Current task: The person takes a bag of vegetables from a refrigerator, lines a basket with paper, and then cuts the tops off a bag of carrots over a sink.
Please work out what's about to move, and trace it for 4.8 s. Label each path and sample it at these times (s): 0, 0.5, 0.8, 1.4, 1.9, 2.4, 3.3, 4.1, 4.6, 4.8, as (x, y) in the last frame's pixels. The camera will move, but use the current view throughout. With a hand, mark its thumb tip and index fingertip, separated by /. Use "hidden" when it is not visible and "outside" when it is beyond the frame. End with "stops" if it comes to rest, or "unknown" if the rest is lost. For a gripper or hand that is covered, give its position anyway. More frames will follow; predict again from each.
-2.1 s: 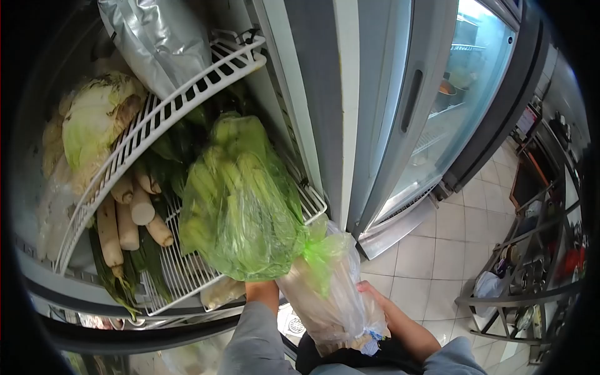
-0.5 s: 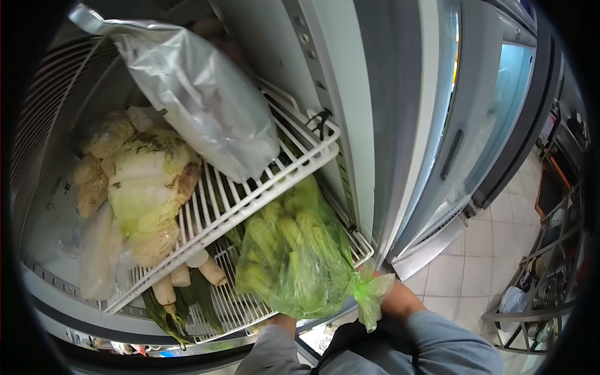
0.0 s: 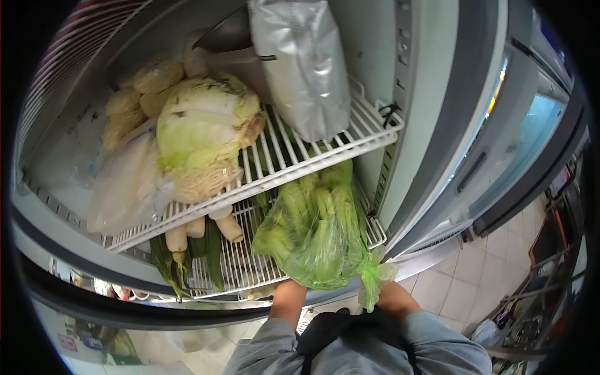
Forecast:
glass refrigerator door: (141, 339) (141, 339) (141, 339) outside (295, 330) (269, 345) stops
right hand: (352, 224)/(348, 222) (348, 279)/(347, 269) (370, 338)/(370, 338) outside (385, 367)/(384, 347) outside outside outside outside outside

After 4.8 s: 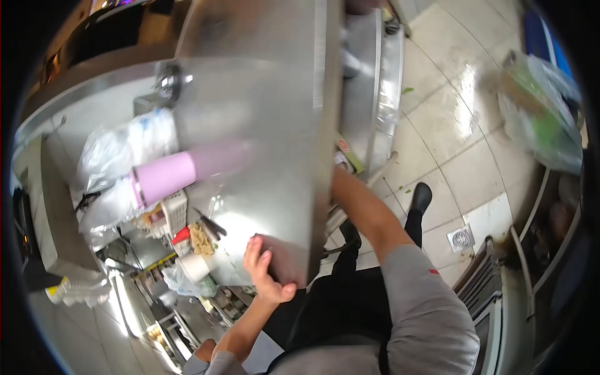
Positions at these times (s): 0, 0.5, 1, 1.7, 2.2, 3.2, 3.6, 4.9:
yellow cleaning cloth: (201, 240) (201, 240) (199, 229) (226, 244) (202, 270) (199, 241) stops
small knife with dark handle: (210, 225) (210, 225) (202, 222) (217, 284) (215, 258) (214, 231) stops
left hand: (294, 284)/(265, 248) (193, 263)/(175, 258) (197, 239)/(189, 233) (222, 265)/(221, 266) (189, 297)/(188, 279) (174, 264)/(178, 262) (173, 262)/(179, 261) (174, 259)/(181, 258)
right hand: (289, 152)/(281, 146) (197, 247)/(201, 237) (201, 238)/(208, 223) (223, 308)/(248, 310) (232, 288)/(227, 280) (170, 269)/(173, 264) (171, 261)/(177, 258) (169, 251)/(176, 249)

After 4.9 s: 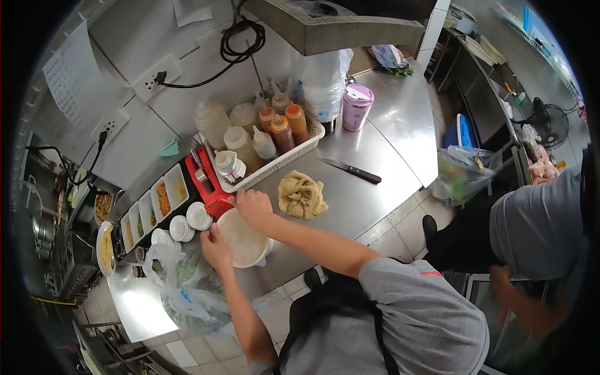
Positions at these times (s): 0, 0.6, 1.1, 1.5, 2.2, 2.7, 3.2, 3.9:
left hand: (214, 222)/(215, 232) (208, 222)/(207, 227) (363, 166)/(359, 163) (458, 131)/(455, 134) (470, 85)/(467, 89) (456, 65)/(452, 61) (450, 48)/(445, 48) (463, 38)/(462, 39)
right hand: (231, 198)/(244, 200) (229, 196)/(240, 204) (437, 157)/(430, 170) (506, 134)/(502, 141) (475, 179)/(473, 179) (468, 74)/(466, 73) (474, 51)/(474, 48) (497, 52)/(498, 57)

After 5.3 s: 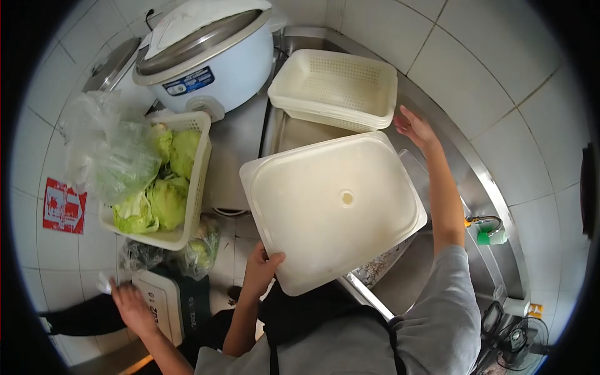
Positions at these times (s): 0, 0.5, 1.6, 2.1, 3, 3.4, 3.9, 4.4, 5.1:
stack of cream perforated baskets: (334, 89) (334, 89) (334, 89) (334, 89) (334, 89) (334, 89) (334, 89) (352, 87) (390, 153)
large white rectangular plastic tub: (333, 208) (321, 230) (334, 241) (320, 234) (318, 199) (339, 198) (338, 200) (339, 196) (340, 180)
left hand: (282, 252)/(279, 239) (252, 275)/(253, 264) (265, 288)/(262, 288) (241, 260)/(236, 265) (245, 199)/(230, 211) (274, 176)/(256, 185) (271, 176)/(258, 182) (272, 164)/(260, 173) (285, 128)/(272, 130)
right hand: (401, 107)/(396, 114) (399, 198)/(401, 207) (419, 231)/(421, 241) (411, 234)/(412, 243) (400, 207)/(397, 212) (416, 218)/(411, 225) (405, 137)/(409, 140) (402, 77)/(403, 77) (471, 200)/(468, 191)

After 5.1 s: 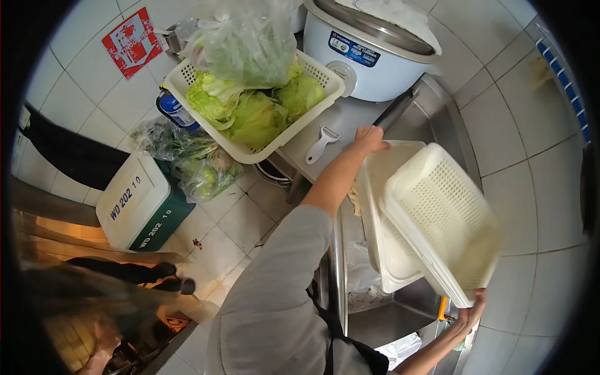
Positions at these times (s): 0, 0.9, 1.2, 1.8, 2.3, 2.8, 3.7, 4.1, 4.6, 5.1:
stack of cream perforated baskets: (442, 223) (440, 204) (437, 197) (385, 185) (175, 241) (163, 210) (180, 176) (187, 153) (207, 135) (206, 122)
left hand: (390, 146)/(378, 139) (310, 216)/(315, 208) (280, 213)/(285, 206) (225, 227)/(230, 214) (159, 277)/(160, 265) (163, 250)/(160, 247) (166, 216)/(165, 216) (182, 171)/(178, 169) (203, 194)/(198, 196) (202, 219)/(200, 219)
right hand: (477, 292)/(477, 285) (440, 270)/(438, 257) (435, 272)/(435, 256) (415, 280)/(417, 260) (247, 240)/(241, 213) (222, 176)/(231, 185) (239, 153)/(239, 157) (230, 168)/(227, 173) (238, 150)/(227, 155) (229, 140)/(232, 129)

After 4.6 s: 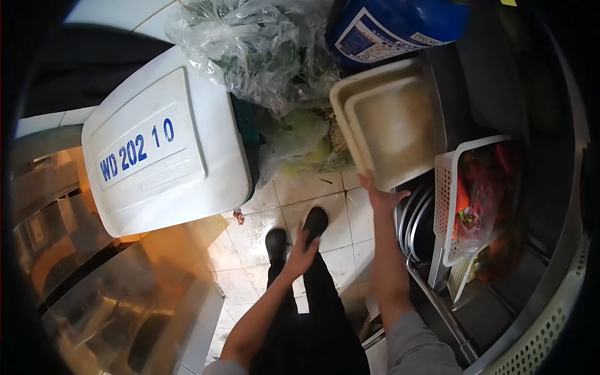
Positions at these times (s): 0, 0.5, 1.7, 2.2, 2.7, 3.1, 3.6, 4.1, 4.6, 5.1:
stack of cream perforated baskets: (394, 127) (411, 104) (418, 105) stops
left hand: (318, 238)/(300, 220) (290, 265)/(281, 250) (254, 289)/(254, 278) (275, 330)/(279, 315) (328, 345)/(333, 332) (265, 330)/(264, 322) (211, 309)/(206, 317) (244, 302)/(244, 295) (297, 283)/(298, 280) (314, 265)/(314, 261)
right hand: (413, 188)/(383, 166) (406, 149)/(427, 141) (338, 285)/(343, 276) unknown

